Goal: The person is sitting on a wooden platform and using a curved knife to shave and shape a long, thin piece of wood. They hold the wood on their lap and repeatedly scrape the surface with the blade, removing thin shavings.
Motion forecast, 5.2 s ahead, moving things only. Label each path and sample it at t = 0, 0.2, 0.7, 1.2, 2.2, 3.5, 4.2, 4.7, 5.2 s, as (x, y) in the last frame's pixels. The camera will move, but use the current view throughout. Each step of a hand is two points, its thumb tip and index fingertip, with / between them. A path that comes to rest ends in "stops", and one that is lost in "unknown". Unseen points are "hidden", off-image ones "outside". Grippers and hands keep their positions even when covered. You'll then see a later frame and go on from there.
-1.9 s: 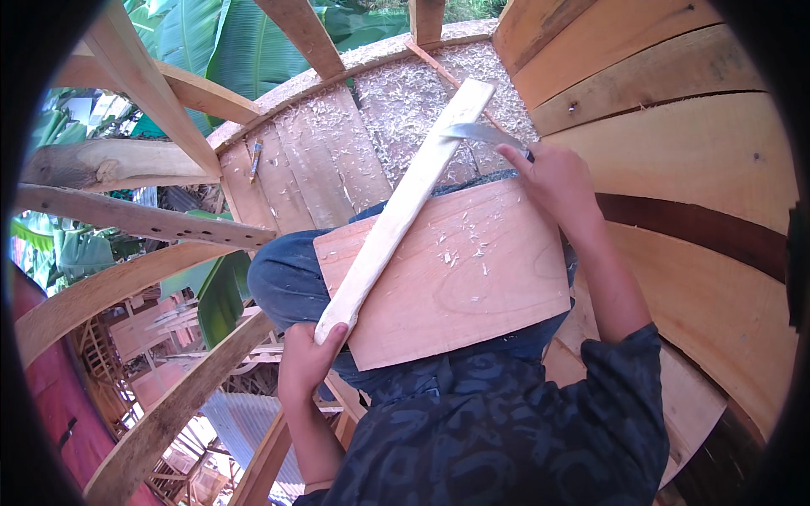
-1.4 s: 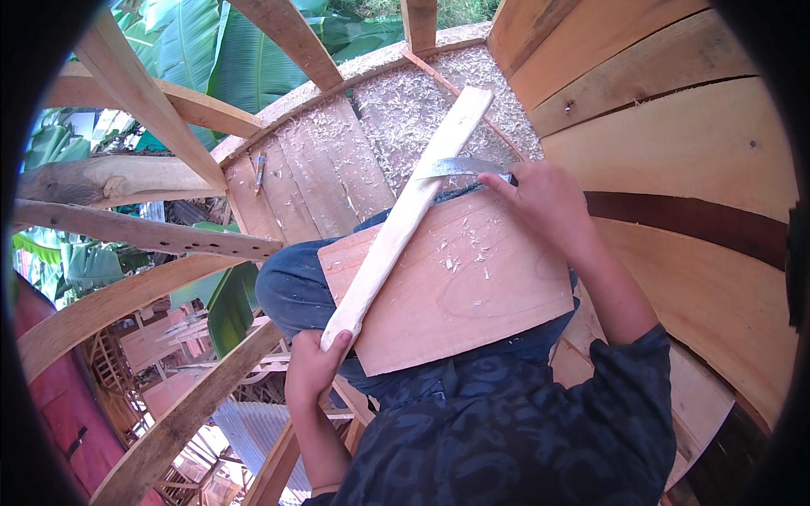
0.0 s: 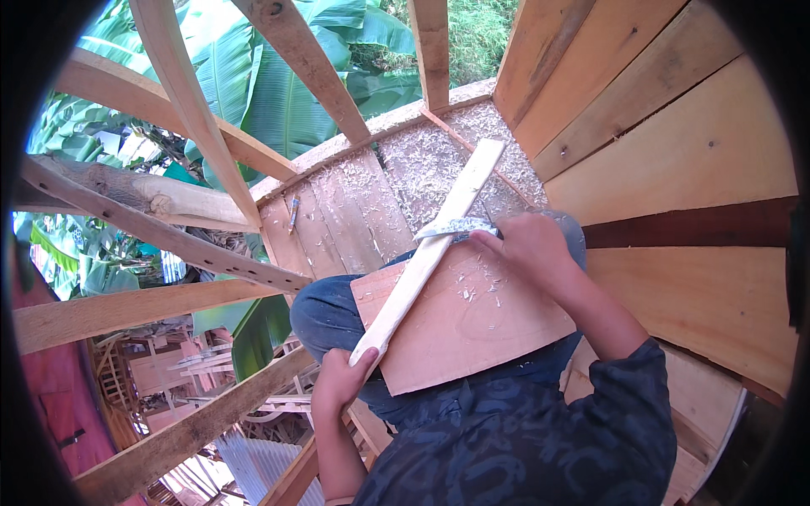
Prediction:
long pale wooden slat: (430, 250) (431, 251) (425, 254) (429, 255) (420, 256) (435, 269) (431, 267) (462, 274) (462, 272)
curved knife: (466, 226) (490, 195) (476, 228) (511, 180) (465, 234) (466, 288) (486, 257) (482, 270) (499, 258)
left hand: (376, 350)/(356, 377) (375, 349)/(355, 376) (370, 353)/(351, 379) (365, 355)/(348, 379) (360, 354)/(340, 378) (381, 390)/(355, 370) (379, 400)/(366, 382) (387, 396)/(378, 376) (381, 398)/(384, 364)
right hand: (481, 227)/(513, 232) (498, 207)/(527, 220) (492, 230)/(523, 237) (515, 201)/(543, 219) (485, 224)/(515, 233) (492, 315)/(494, 298) (507, 285)/(510, 268) (502, 304)/(506, 286) (519, 283)/(524, 267)

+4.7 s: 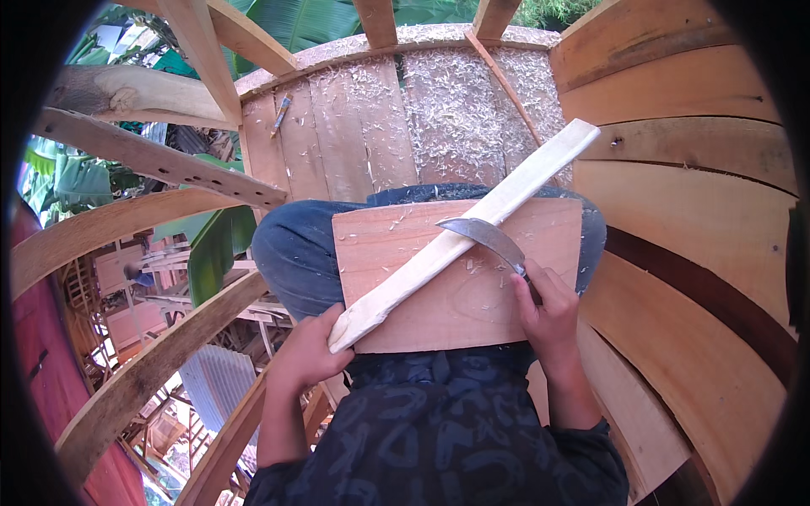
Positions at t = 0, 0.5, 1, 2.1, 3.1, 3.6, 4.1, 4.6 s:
long pale wooden slat: (464, 231) (465, 228) (464, 221) (460, 215) (466, 223) stops
curved knife: (494, 239) (516, 231) (513, 222) (476, 239) (442, 292) (551, 222) (487, 250) (447, 283)
left hand: (349, 351)/(344, 324) (342, 352)/(352, 310) (345, 349)/(353, 307) (341, 343)/(351, 307) (359, 346)/(355, 310) stops
right hand: (505, 285)/(515, 266) (530, 268)/(541, 252) (521, 266)/(534, 248) (511, 264)/(520, 244) (471, 318)/(478, 298) (551, 267)/(562, 253) (514, 285)/(524, 265) (475, 313)/(481, 294)

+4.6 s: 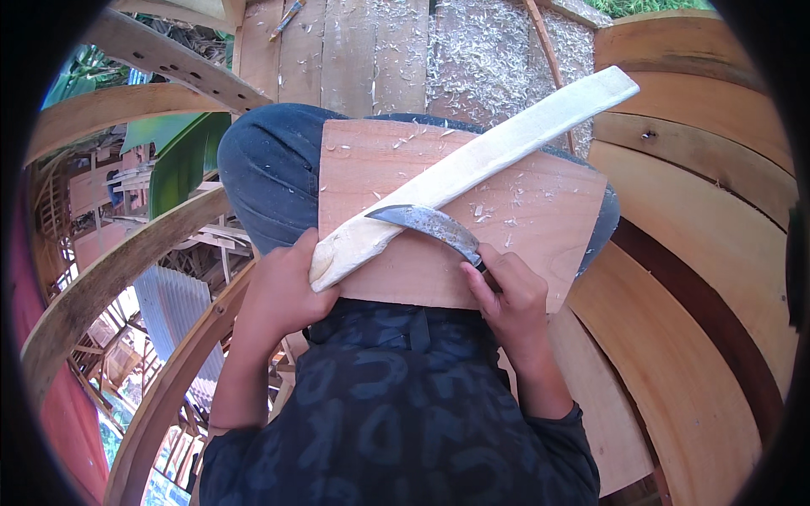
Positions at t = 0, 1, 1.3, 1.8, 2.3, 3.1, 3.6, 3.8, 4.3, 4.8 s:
long pale wooden slat: (468, 166) (467, 168) (471, 166) (468, 169) (464, 165) (460, 155) (459, 155) (459, 149) (452, 150) (449, 147)
curved knife: (442, 228) (593, 185) (447, 228) (592, 182) (445, 221) (444, 202) (462, 202) (474, 190) (462, 194) (464, 189)
right hand: (467, 269)/(479, 248) (578, 234)/(594, 225) (474, 270)/(488, 248) (567, 235)/(580, 226) (472, 253)/(489, 240) (470, 229)/(498, 243) (477, 226)/(513, 239) (502, 204)/(537, 224) (474, 215)/(519, 230) (480, 210)/(525, 226)

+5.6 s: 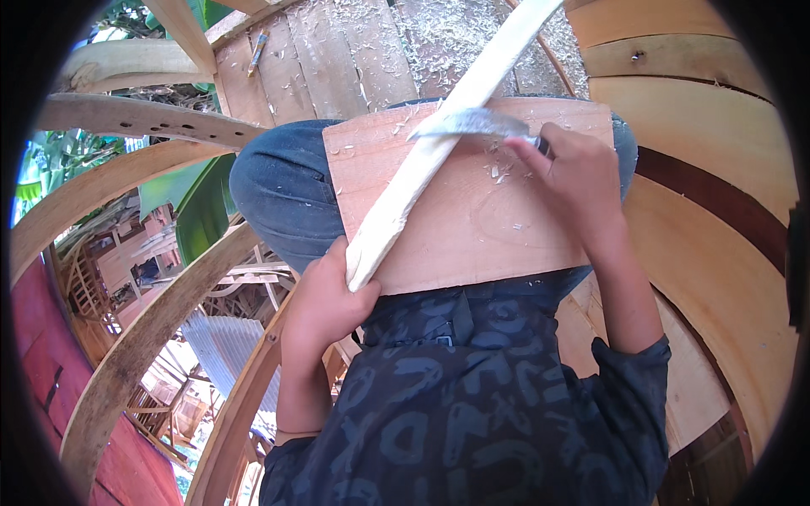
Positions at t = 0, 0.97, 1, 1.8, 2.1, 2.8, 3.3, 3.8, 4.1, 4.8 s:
long pale wooden slat: (443, 134) (457, 127) (455, 127) (463, 120) (453, 112) (423, 109) (431, 110) (440, 123) stops
curved knife: (486, 123) (493, 154) (492, 152) (594, 93) (477, 135) (498, 80) (510, 70) (485, 111) (510, 74) (497, 77)
left hand: (368, 282)/(358, 250) (375, 280)/(354, 254) (375, 280)/(353, 255) (376, 282)/(355, 254) (364, 282)/(355, 233) (376, 310)/(372, 299) (383, 314)/(381, 301) (395, 307)/(383, 273) (394, 306)/(377, 272) (391, 309)/(369, 275)
right hand: (511, 136)/(554, 152) (508, 167)/(559, 172) (512, 160)/(563, 167) (599, 116)/(628, 149) (491, 158)/(530, 176) (515, 113)/(544, 132) (522, 103)/(557, 126) (508, 128)/(548, 144) (517, 114)/(552, 132) (526, 101)/(560, 126)

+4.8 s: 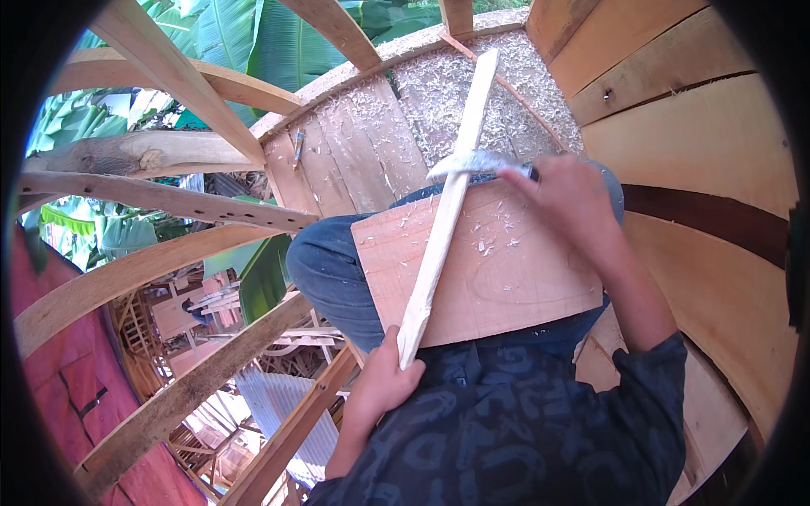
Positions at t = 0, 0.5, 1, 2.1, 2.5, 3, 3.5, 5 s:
long pale wooden slat: (449, 205) (463, 208) (480, 199) (487, 209) (485, 205) (481, 208) (483, 217) (481, 227)
curved knife: (482, 162) (537, 139) (500, 237) (539, 175) (536, 162) (504, 231) (504, 241) (487, 248)
left hand: (417, 360)/(401, 334) (406, 357)/(385, 336) (430, 325)/(402, 307) (452, 339)/(426, 318) (455, 338)/(425, 317) (452, 339)/(434, 317) (465, 346)/(447, 317) (469, 354)/(464, 328)
right hand: (505, 181)/(546, 191) (545, 163)/(581, 186) (512, 252)/(554, 251) (546, 198)/(589, 209) (547, 186)/(588, 201) (516, 225)/(564, 221) (508, 254)/(555, 245) (502, 254)/(551, 250)

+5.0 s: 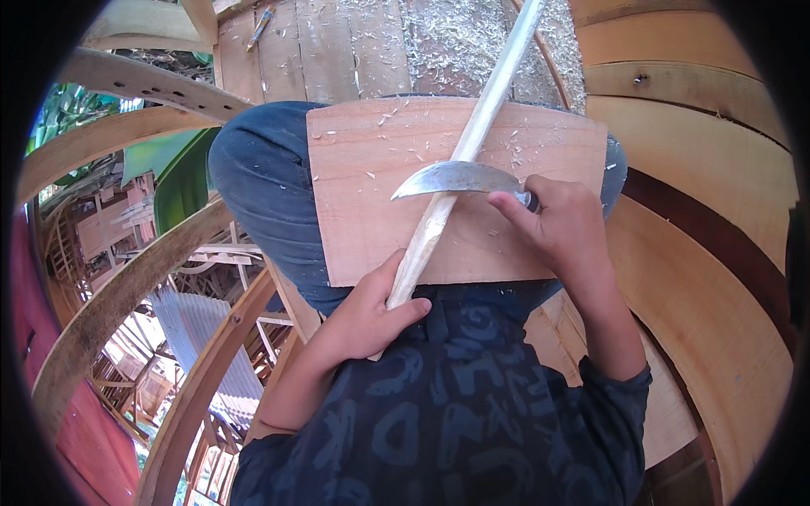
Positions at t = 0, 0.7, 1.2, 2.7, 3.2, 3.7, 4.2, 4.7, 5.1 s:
long pale wooden slat: (466, 152) (442, 157) (443, 156) (431, 149) (440, 149) (456, 136) (454, 149) (467, 144) (475, 145)
curved knife: (470, 177) (541, 63) (494, 82) (463, 96) (553, 47) (521, 97) (458, 175) (534, 83) (562, 67)
left hand: (428, 304)/(420, 270) (407, 318)/(402, 303) (395, 323)/(396, 309) (384, 318)/(391, 310) (392, 321)/(393, 311) (393, 315)/(382, 271) (391, 323)/(381, 301) (395, 325)/(392, 292) (396, 322)/(388, 282)
right hand: (493, 188)/(541, 200) (541, 97)/(580, 135) (512, 104)/(563, 137) (497, 112)/(546, 138) (558, 74)/(589, 118) (526, 133)/(562, 162) (490, 175)/(535, 184) (530, 113)/(570, 144) (557, 104)/(591, 139)

